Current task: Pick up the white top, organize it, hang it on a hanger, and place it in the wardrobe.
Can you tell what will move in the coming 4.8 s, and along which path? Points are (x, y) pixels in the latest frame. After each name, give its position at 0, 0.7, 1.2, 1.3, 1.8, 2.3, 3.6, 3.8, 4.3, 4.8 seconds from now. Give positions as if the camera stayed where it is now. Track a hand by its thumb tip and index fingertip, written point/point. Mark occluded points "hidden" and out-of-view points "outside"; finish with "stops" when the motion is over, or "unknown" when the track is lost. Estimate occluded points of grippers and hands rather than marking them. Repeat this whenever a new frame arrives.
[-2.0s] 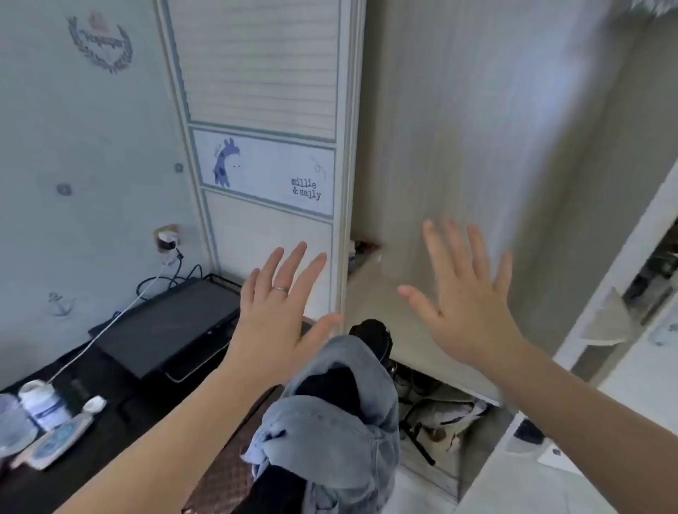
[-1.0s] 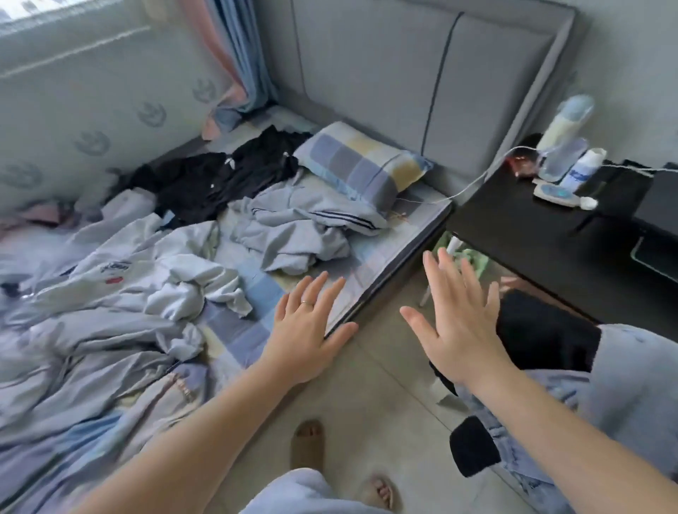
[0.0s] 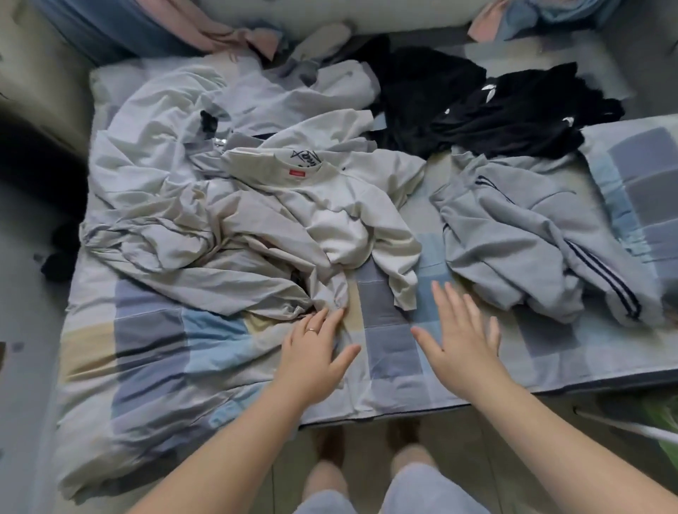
white sweatshirt: (339, 201) (353, 227) (353, 218) (355, 222) (390, 279) (495, 287) (532, 222) (602, 249) (569, 278) (555, 278)
left hand: (355, 341)/(341, 305) (351, 267)/(342, 249) (341, 262)/(343, 265) (346, 275)/(348, 280) (393, 305)/(379, 321) (386, 193)/(391, 183) (629, 43)/(552, 26) outside outside/(670, 76) outside
right hand: (416, 324)/(437, 280) (358, 272)/(358, 251) (368, 253)/(363, 255) (375, 265)/(371, 268) (438, 283)/(432, 288) outside/(607, 32) outside outside outside (589, 229)/(582, 244)

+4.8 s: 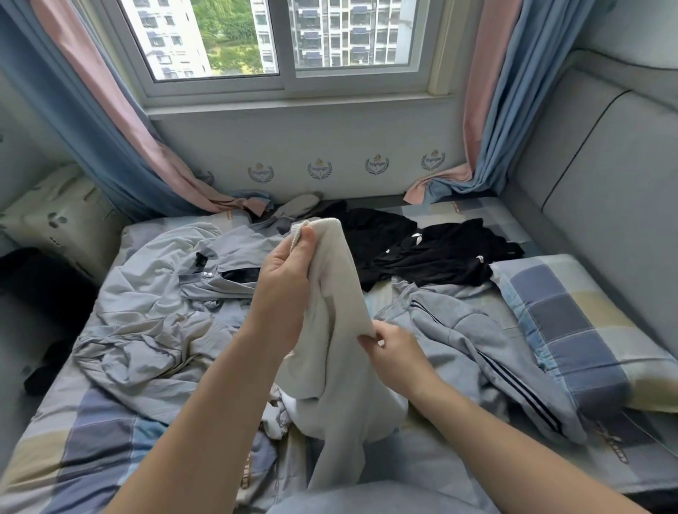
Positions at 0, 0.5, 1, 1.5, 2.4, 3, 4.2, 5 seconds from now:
white sweatshirt: (337, 366) (369, 370) (376, 356) (330, 368) (379, 330) (360, 364) (391, 373) (352, 403)
left hand: (312, 226)/(335, 236) (359, 301)/(341, 286) (357, 310)/(368, 318) (319, 257)/(335, 272) (376, 341)/(354, 331) (332, 285)/(351, 291) (376, 314)/(366, 311) (287, 327)/(300, 310)
right hand: (360, 336)/(364, 346) (372, 253)/(381, 285) (382, 246)/(370, 253) (342, 382)/(346, 353) (406, 257)/(390, 260) (416, 308)/(422, 289) (369, 274)/(380, 286) (427, 326)/(423, 332)

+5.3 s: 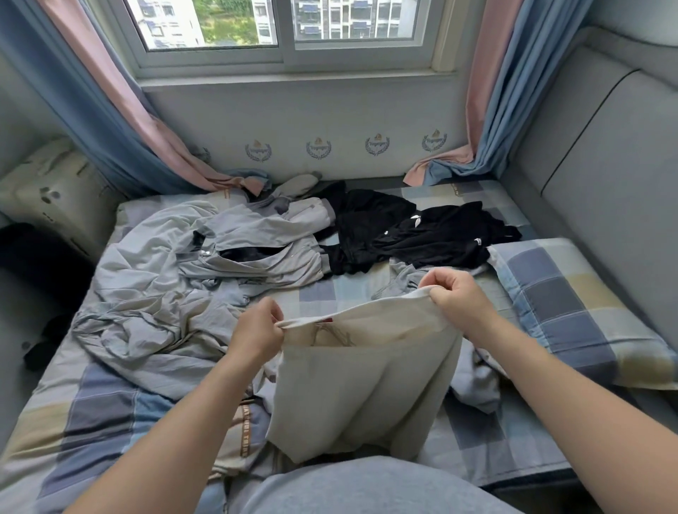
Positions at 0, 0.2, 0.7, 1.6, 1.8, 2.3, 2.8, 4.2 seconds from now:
white sweatshirt: (362, 376) (362, 380) (340, 377) (359, 373) (361, 379) (358, 349) (347, 315) hidden
left hand: (271, 332)/(279, 324) (294, 312)/(305, 312) (328, 273)/(319, 301) (277, 325)/(297, 329) (278, 323)/(295, 323) (294, 232)/(285, 248) (331, 38)/(311, 63) unknown
right hand: (434, 294)/(422, 297) (407, 320)/(408, 318) (365, 344)/(355, 323) (433, 305)/(437, 302) (467, 314)/(451, 310) (484, 247)/(486, 262) outside unknown

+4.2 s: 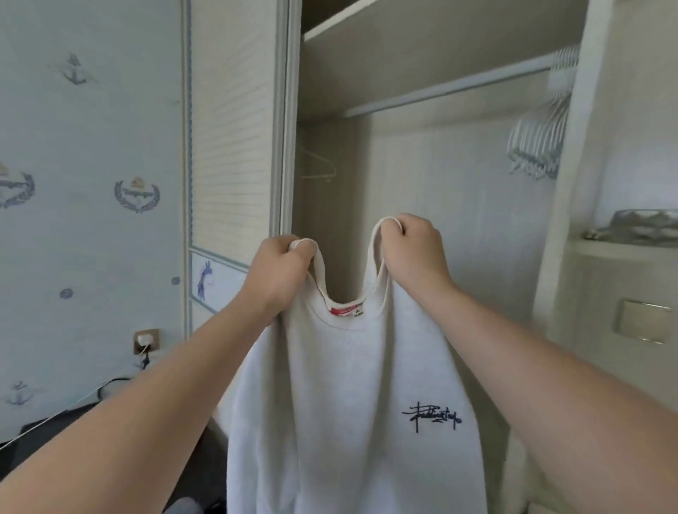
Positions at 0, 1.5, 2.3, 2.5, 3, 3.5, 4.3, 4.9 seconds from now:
white sweatshirt: (355, 408) (408, 234) (407, 233) (391, 238) (346, 302) outside hidden hidden
white wire hanger: hidden hidden (481, 126) (471, 122) (484, 110) outside hidden hidden
left hand: (306, 250)/(306, 264) (427, 139)/(418, 153) (434, 150)/(420, 158) (421, 143)/(410, 154) (380, 120)/(365, 139) (261, 311)/(230, 346) outside unknown
right hand: (396, 230)/(404, 241) (541, 116)/(542, 106) (519, 98)/(522, 107) (511, 115)/(508, 125) (558, 118)/(540, 128) (588, 355)/(534, 351) unknown

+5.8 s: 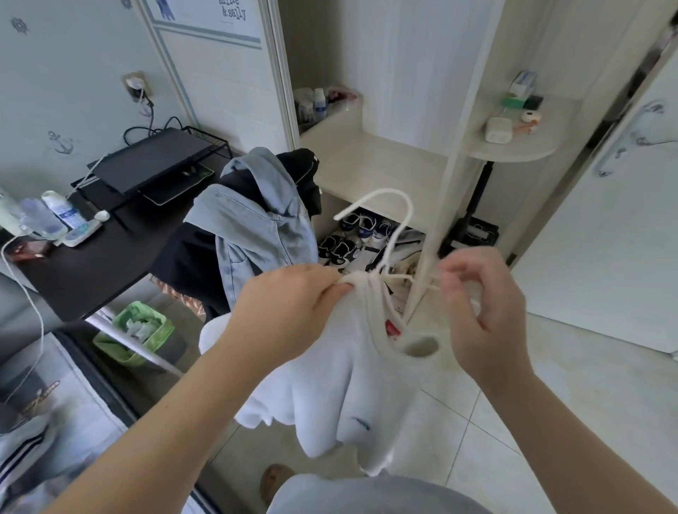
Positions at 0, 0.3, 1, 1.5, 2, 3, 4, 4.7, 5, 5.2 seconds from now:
white sweatshirt: (334, 376) (314, 380) (305, 375) (318, 390) (339, 385) (353, 374) (346, 391) (331, 365) (328, 351) (320, 345)
white wire hanger: (381, 286) (355, 276) (307, 294) (327, 323) (374, 322) (398, 304) (375, 308) (336, 277) (332, 288) (315, 260)
left hand: (347, 277)/(325, 302) (327, 278)/(302, 312) (273, 290)/(246, 325) (300, 324)/(265, 352) (330, 341)/(326, 348) (261, 315)/(262, 312) (281, 318)/(284, 313) (232, 290)/(240, 291) (231, 300)/(242, 288) (217, 290)/(232, 282)
right hand: (447, 272)/(435, 275) (352, 330)/(351, 298) (390, 353)/(391, 339) (394, 317)/(391, 321) (359, 313)/(374, 310) (401, 282)/(396, 298) (373, 286)/(364, 295) (441, 328)/(446, 326) (446, 287)/(451, 288) (442, 292)/(461, 289)

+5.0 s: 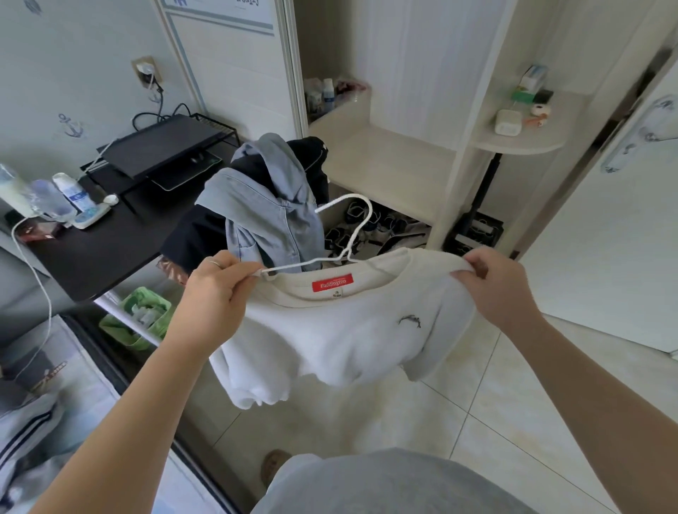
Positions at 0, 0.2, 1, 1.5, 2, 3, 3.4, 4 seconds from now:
white sweatshirt: (339, 329) (333, 321) (391, 335) (433, 271) (391, 103) outside outside outside
white wire hanger: (344, 267) (329, 239) (397, 226) (437, 160) outside outside outside outside
left hand: (246, 275)/(257, 265) (234, 264)/(248, 258) (325, 213)/(335, 207) (448, 295)/(431, 289) (435, 145)/(415, 133) outside outside outside
right hand: (456, 270)/(460, 272) (452, 273)/(471, 270) (459, 269)/(473, 292) (460, 201)/(464, 224) outside/(423, 27) outside outside outside

